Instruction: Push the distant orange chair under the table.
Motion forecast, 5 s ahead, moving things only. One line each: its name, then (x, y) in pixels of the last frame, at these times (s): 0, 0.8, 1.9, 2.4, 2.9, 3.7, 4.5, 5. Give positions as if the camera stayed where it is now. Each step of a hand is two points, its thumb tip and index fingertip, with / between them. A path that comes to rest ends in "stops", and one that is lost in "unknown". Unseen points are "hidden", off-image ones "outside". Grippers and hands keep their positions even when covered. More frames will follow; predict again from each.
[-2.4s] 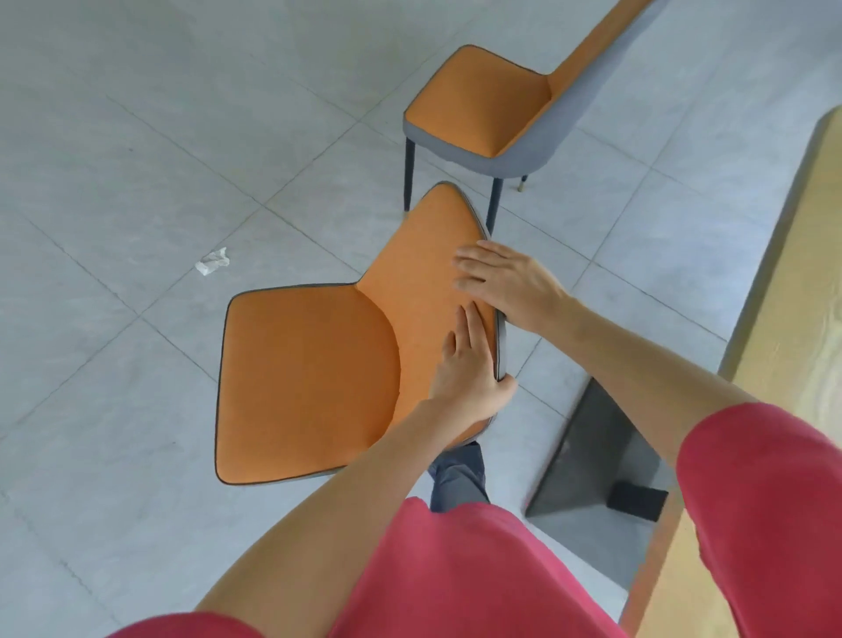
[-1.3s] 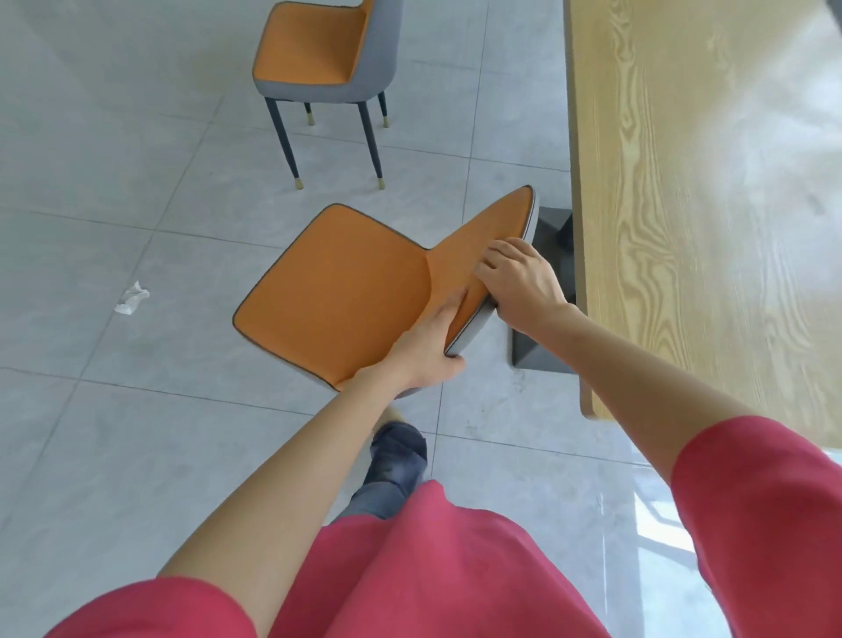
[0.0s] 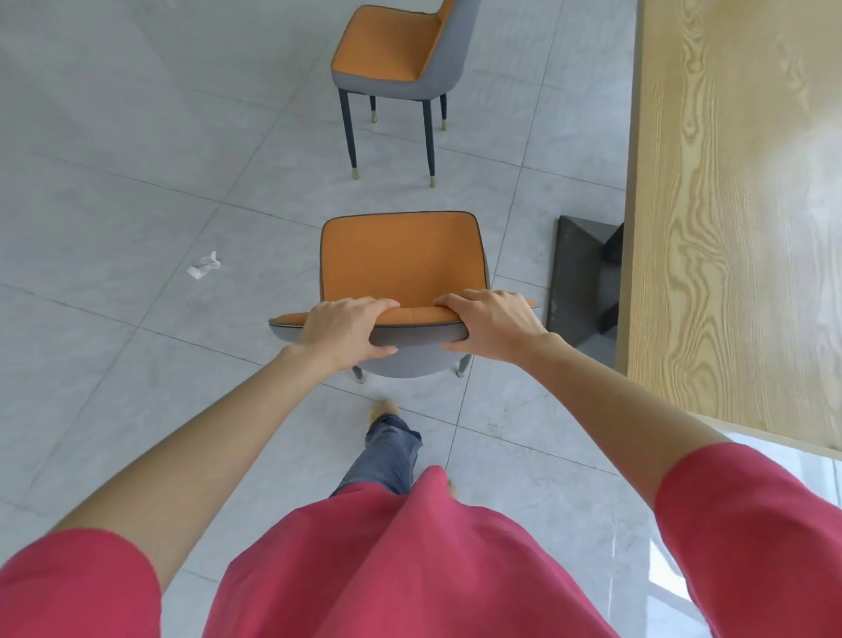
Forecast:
orange chair with grey back: (403, 279) (410, 209) (433, 147) (436, 157) (430, 184) (414, 229) (428, 248) (453, 248)
left hand: (400, 336)/(400, 287) (372, 193)/(375, 169) (356, 71)/(368, 58) (347, 72)/(365, 64) (295, 62)/(323, 63) (264, 63)/(294, 70) (297, 66)/(321, 75) (331, 69)/(354, 77)
right hand: (443, 327)/(435, 291) (425, 210)/(426, 192) (390, 107)/(401, 84) (384, 100)/(396, 80) (307, 98)/(328, 88) (250, 80)/(275, 87) (267, 111)/(286, 104) (302, 114)/(322, 106)

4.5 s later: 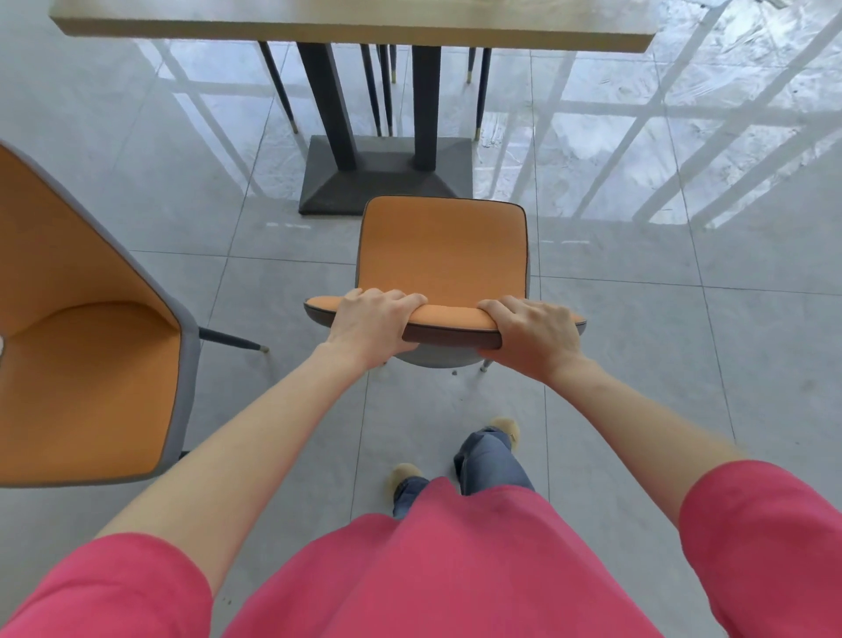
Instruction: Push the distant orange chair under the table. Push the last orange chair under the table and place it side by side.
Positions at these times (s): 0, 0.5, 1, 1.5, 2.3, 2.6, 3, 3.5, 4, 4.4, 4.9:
orange chair with grey back: (443, 274) (439, 250) (437, 216) (438, 182) (438, 174) stops
orange chair with grey back: (86, 355) (86, 355) (86, 355) (86, 355) (86, 355) (86, 355) (86, 355) (86, 355) (86, 355) (86, 355) (113, 365)
left hand: (421, 325)/(426, 291) (414, 281)/(418, 252) (417, 215)/(419, 191) (423, 154)/(425, 133) (436, 145)/(436, 126) (432, 156)/(428, 129) (352, 131)/(342, 103) (159, 148)/(139, 121) (47, 144)/(13, 123) outside outside
right hand: (490, 359)/(488, 324) (477, 314)/(476, 280) (475, 247)/(474, 214) (477, 188)/(478, 156) (484, 169)/(489, 140) (474, 155)/(473, 125) (399, 136)/(394, 93) (220, 149)/(199, 109) (121, 156)/(84, 123) (13, 108)/outside outside

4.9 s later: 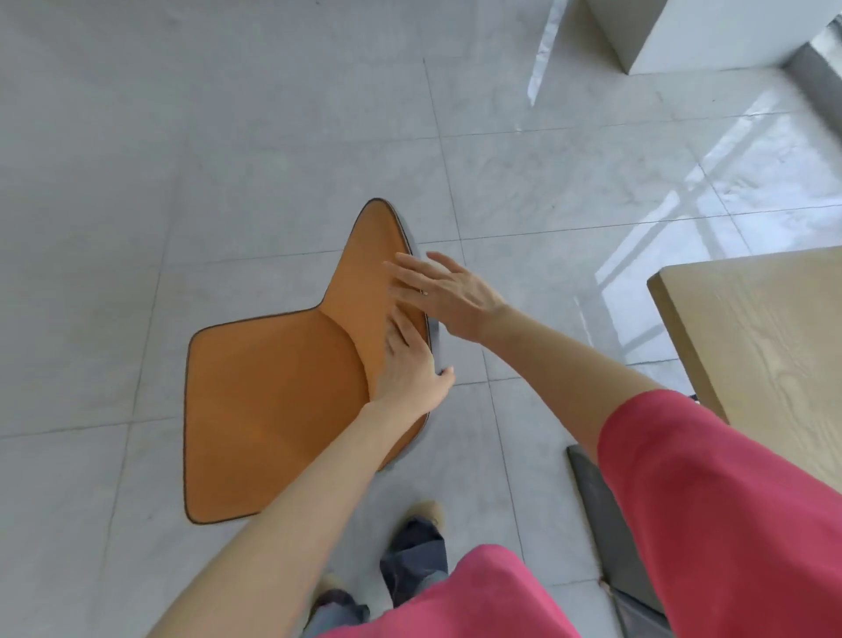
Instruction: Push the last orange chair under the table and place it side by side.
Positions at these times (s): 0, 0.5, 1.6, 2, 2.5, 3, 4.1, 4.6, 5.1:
orange chair with grey back: (322, 381) (323, 380) (409, 393) (409, 428) (433, 465) (449, 494) (406, 544) (399, 555) (405, 549)
left hand: (452, 364)/(391, 306) (447, 365)/(394, 304) (461, 597)/(477, 481) outside/(410, 608) outside outside outside outside outside
right hand: (430, 294)/(387, 277) (420, 309)/(424, 328) (501, 510)/(494, 483) outside/(430, 623) outside outside outside outside outside

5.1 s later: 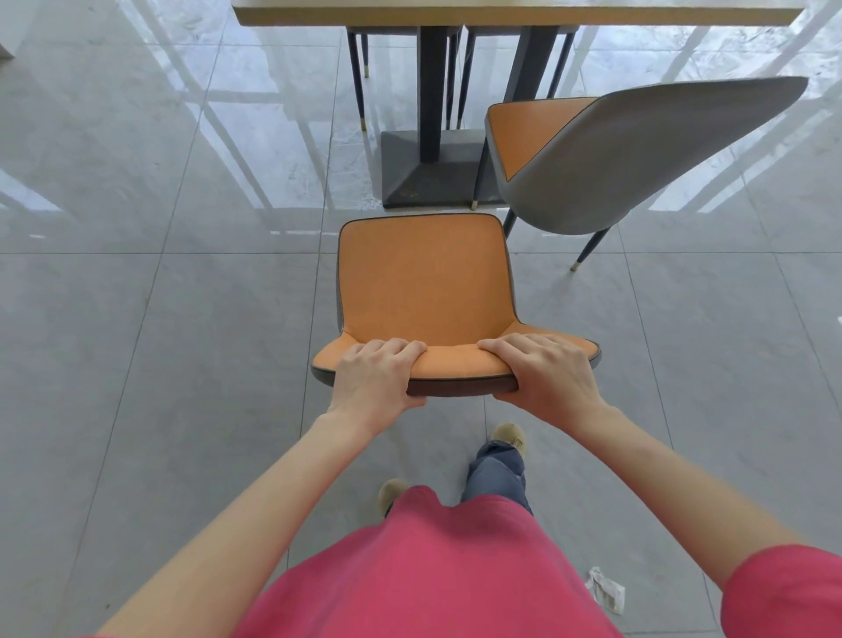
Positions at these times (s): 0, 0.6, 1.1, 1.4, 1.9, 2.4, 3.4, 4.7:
orange chair with grey back: (429, 305) (428, 197) (434, 126) (433, 103) (424, 87) (410, 87) (443, 83) (467, 77)
left hand: (426, 381)/(425, 334) (423, 251)/(420, 223) (436, 168)/(432, 147) (422, 146)/(420, 127) (401, 125)/(403, 106) (402, 127)/(402, 110) (498, 125)/(494, 98) (523, 117)/(526, 100)
right hand: (500, 397)/(487, 357) (486, 269)/(478, 236) (492, 170)/(483, 142) (479, 153)/(473, 126) (458, 145)/(452, 115) (460, 144)/(450, 113) (551, 120)/(550, 75) (592, 122)/(589, 120)

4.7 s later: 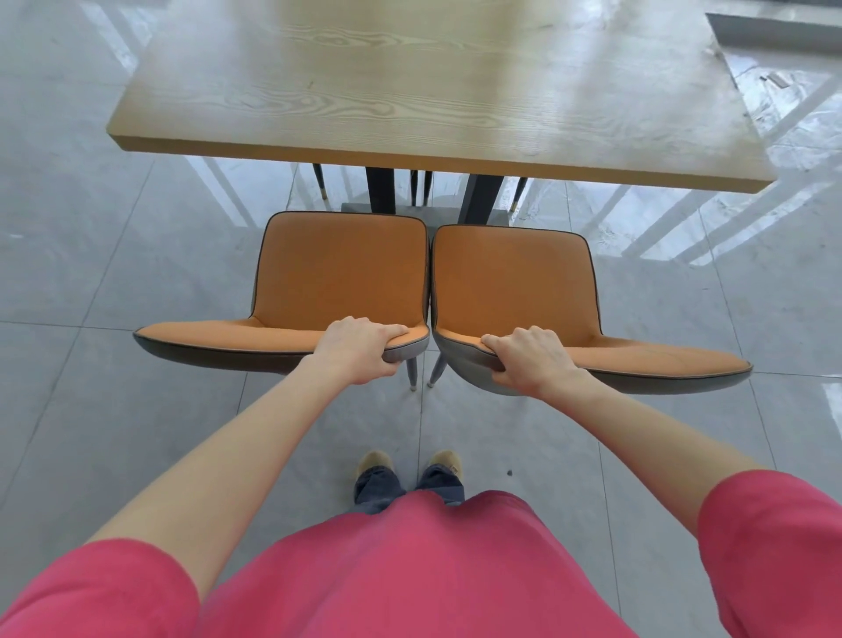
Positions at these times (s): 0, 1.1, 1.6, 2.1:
left hand: (402, 348)/(415, 315) (388, 359)/(402, 340) (384, 356)/(396, 343) (406, 361)/(411, 325)
right hand: (490, 356)/(492, 343) (500, 360)/(489, 345) (502, 361)/(490, 347) (466, 360)/(467, 328)

